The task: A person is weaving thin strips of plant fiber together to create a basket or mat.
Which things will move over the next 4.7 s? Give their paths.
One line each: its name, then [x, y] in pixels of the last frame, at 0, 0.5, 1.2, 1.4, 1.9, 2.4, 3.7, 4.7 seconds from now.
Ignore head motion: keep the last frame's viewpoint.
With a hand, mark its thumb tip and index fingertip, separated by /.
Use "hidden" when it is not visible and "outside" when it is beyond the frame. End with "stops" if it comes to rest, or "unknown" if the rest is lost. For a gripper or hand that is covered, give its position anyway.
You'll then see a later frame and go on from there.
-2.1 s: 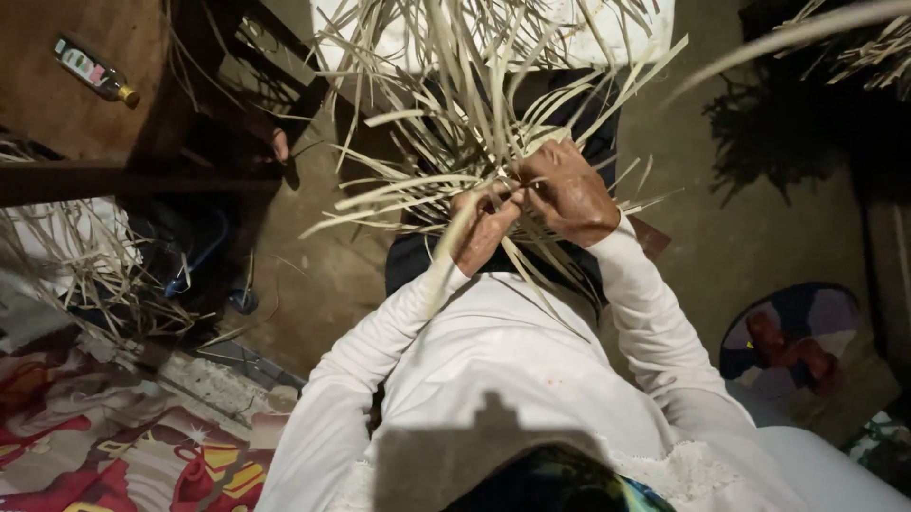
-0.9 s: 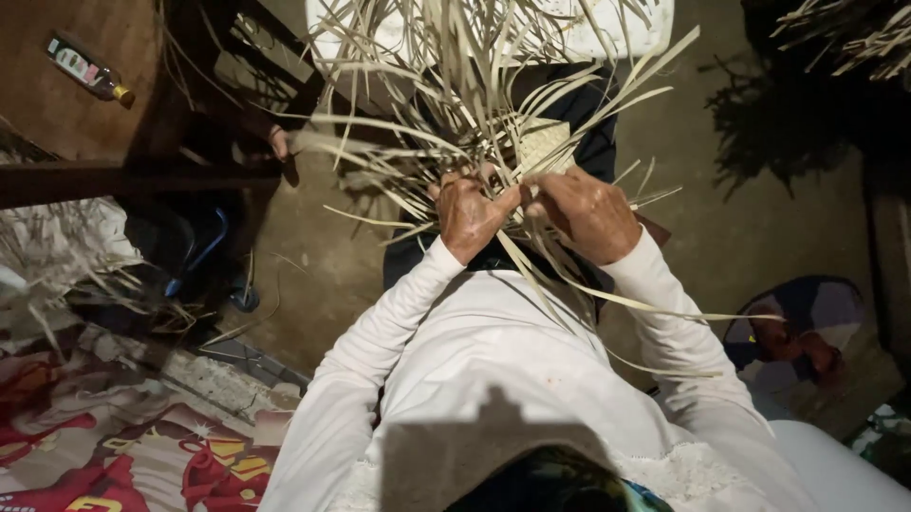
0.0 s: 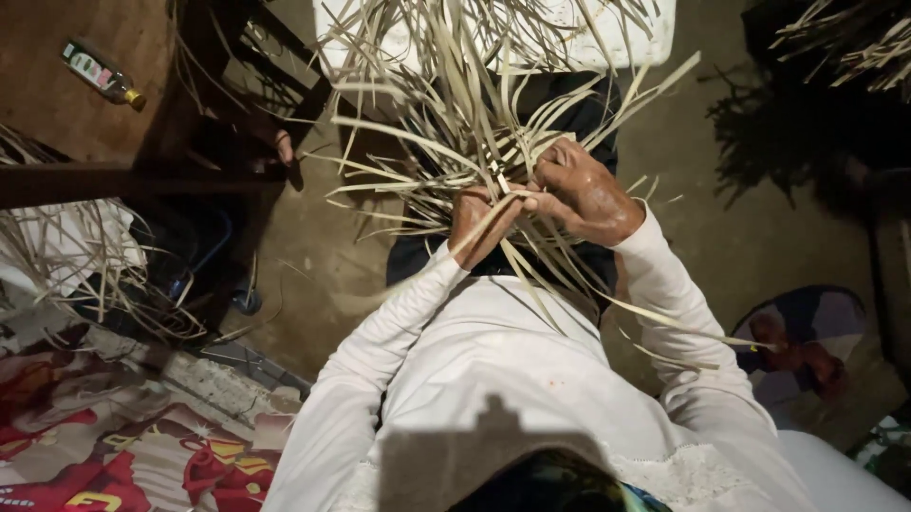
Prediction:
partly woven basket with loose fiber strips: [512, 171] [518, 173] [507, 184] [506, 181] [505, 181] [505, 184] [513, 182] [495, 181]
left hand: [528, 198]/[527, 182] [531, 180]/[525, 185] [493, 210]/[489, 207] [488, 208]/[487, 202] [480, 213]/[486, 205] [482, 214]/[486, 211] [491, 211]/[485, 223] [492, 213]/[486, 204]
right hand: [523, 201]/[545, 195] [654, 188]/[640, 148] [513, 203]/[516, 161] [507, 209]/[502, 183] [481, 224]/[487, 222] [480, 239]/[487, 232] [649, 138]/[657, 135] [486, 183]/[506, 182]

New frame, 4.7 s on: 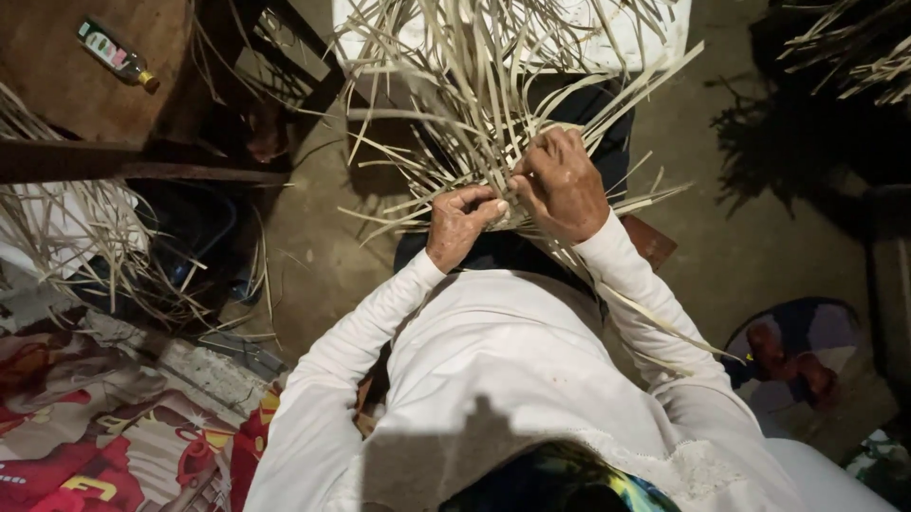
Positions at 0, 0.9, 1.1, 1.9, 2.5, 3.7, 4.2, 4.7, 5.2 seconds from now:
left hand: [507, 206]/[501, 197] [509, 202]/[502, 206] [507, 202]/[503, 202] [496, 192]/[507, 186] [514, 188]/[508, 195] [514, 190]/[514, 180] [522, 193]/[517, 196] [519, 186]/[517, 193] [534, 179]/[522, 192]
right hand: [506, 174]/[525, 174] [510, 187]/[512, 183] [502, 192]/[513, 184] [517, 234]/[524, 232] [538, 191]/[530, 173] [539, 172]/[537, 166] [526, 185]/[514, 162] [518, 190]/[523, 185] [555, 236]/[550, 229]

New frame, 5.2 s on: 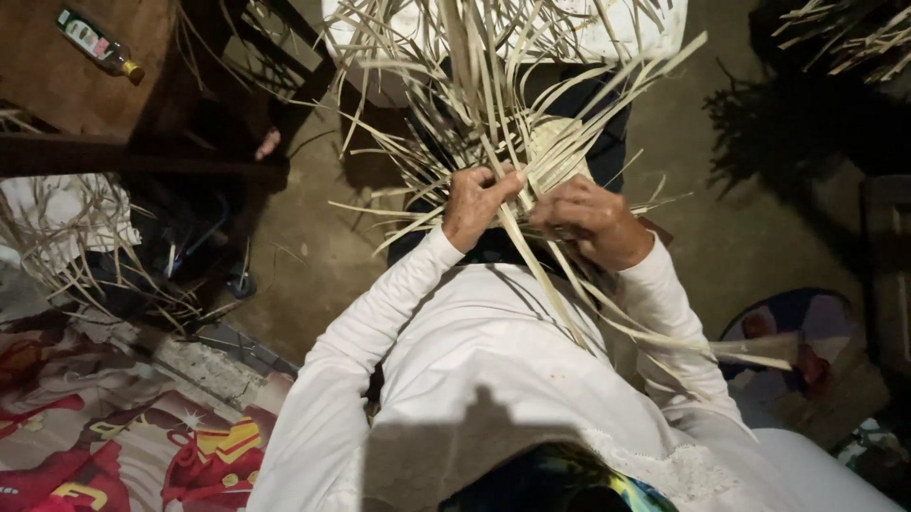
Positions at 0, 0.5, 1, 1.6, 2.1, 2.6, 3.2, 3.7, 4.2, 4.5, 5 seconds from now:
left hand: [529, 170]/[517, 184] [510, 178]/[508, 195] [522, 191]/[523, 181] [518, 192]/[526, 177] [526, 175]/[524, 162] [539, 176]/[505, 195] [511, 181]/[512, 185] [518, 157]/[529, 177] [503, 192]/[485, 200] [486, 194]/[488, 188] [488, 211]/[491, 200]
right hand: [550, 229]/[545, 222] [527, 182]/[535, 185] [536, 152]/[542, 155] [521, 183]/[539, 168] [542, 218]/[552, 212] [559, 222]/[556, 225] [530, 197]/[538, 174] [609, 200]/[606, 140] [531, 186]/[533, 162] [516, 192]/[517, 181] [482, 203]/[502, 200]

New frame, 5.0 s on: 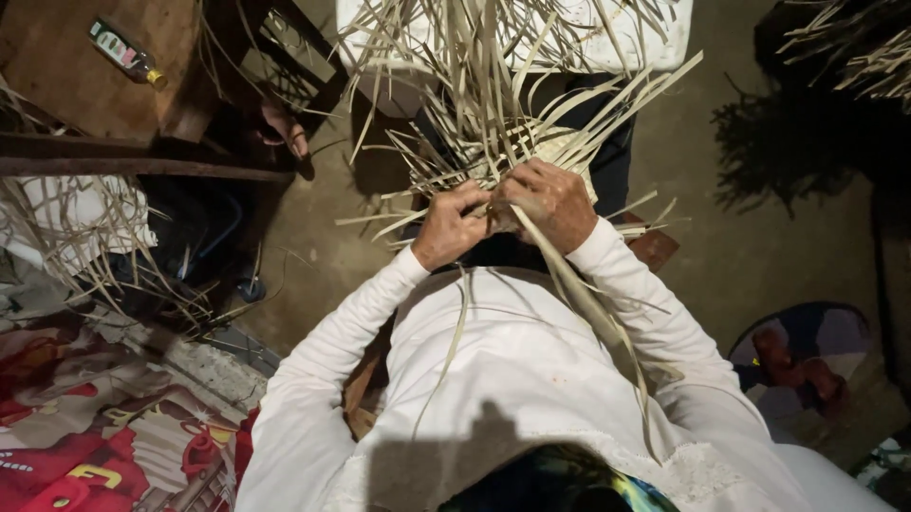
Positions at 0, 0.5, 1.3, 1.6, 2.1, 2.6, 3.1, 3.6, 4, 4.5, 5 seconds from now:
left hand: [495, 214]/[498, 203] [490, 211]/[501, 214] [506, 203]/[504, 208] [503, 201]/[498, 210] [509, 203]/[501, 194] [496, 205]/[501, 196] [501, 196]/[508, 187] [524, 187]/[514, 184] [513, 188]/[511, 197] [513, 196]/[513, 197] [525, 191]/[515, 188]
right hand: [488, 205]/[508, 203] [489, 206]/[489, 200] [542, 181]/[559, 185] [573, 133]/[575, 139] [514, 187]/[525, 185] [499, 189]/[509, 195] [508, 219]/[518, 218] [532, 213]/[524, 208] [538, 194]/[524, 186] [510, 184]/[524, 181] [530, 181]/[533, 170]

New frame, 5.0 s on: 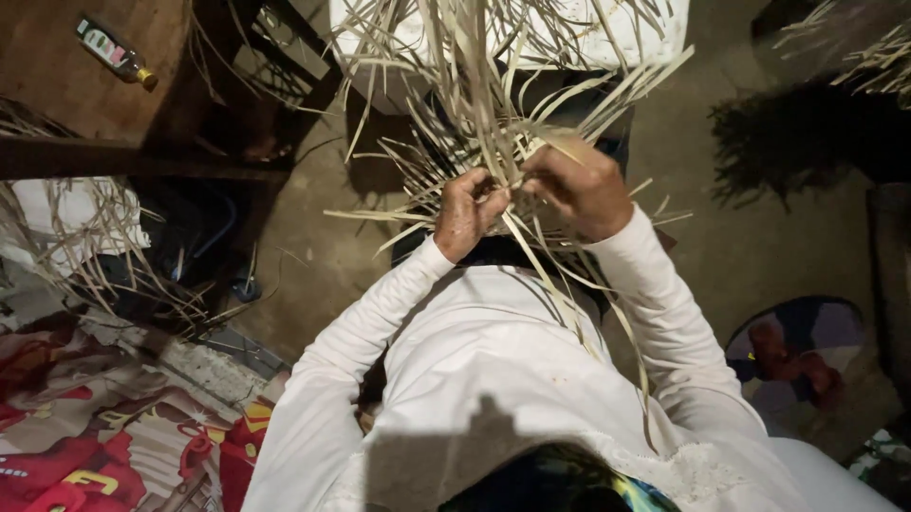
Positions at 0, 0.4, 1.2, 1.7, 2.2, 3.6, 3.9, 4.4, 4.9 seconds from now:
left hand: [520, 188]/[510, 185] [518, 195]/[513, 192] [522, 180]/[514, 188] [514, 185]/[512, 190] [519, 190]/[511, 197] [519, 182]/[512, 192] [523, 179]/[514, 191] [530, 185]/[493, 210] [513, 192]/[514, 190]
right hand: [525, 178]/[528, 167] [508, 177]/[512, 169] [546, 197]/[542, 190] [533, 200]/[527, 194] [561, 205]/[545, 186] [543, 204]/[549, 188] [655, 229]/[641, 191] [537, 189]/[536, 167] [534, 203]/[537, 184]

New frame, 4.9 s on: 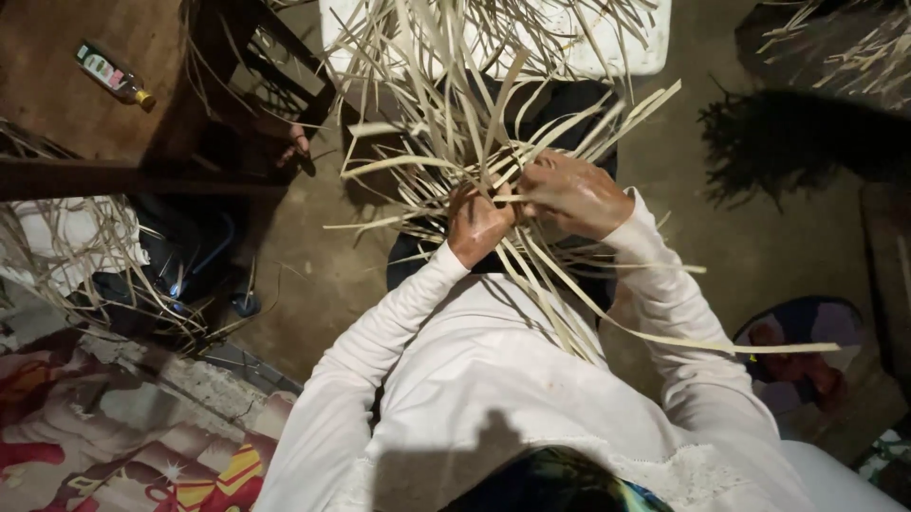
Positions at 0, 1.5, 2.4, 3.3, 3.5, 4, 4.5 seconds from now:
left hand: [504, 200]/[505, 198] [479, 211]/[479, 207] [473, 214]/[477, 226] [491, 215]/[491, 214] [487, 212]/[481, 228] [486, 212]/[482, 210] [485, 209]/[482, 204]
right hand: [524, 209]/[526, 191] [495, 217]/[490, 211] [484, 211]/[486, 217] [529, 189]/[542, 192] [588, 135]/[600, 143] [494, 189]/[498, 188] [490, 197]/[490, 188]

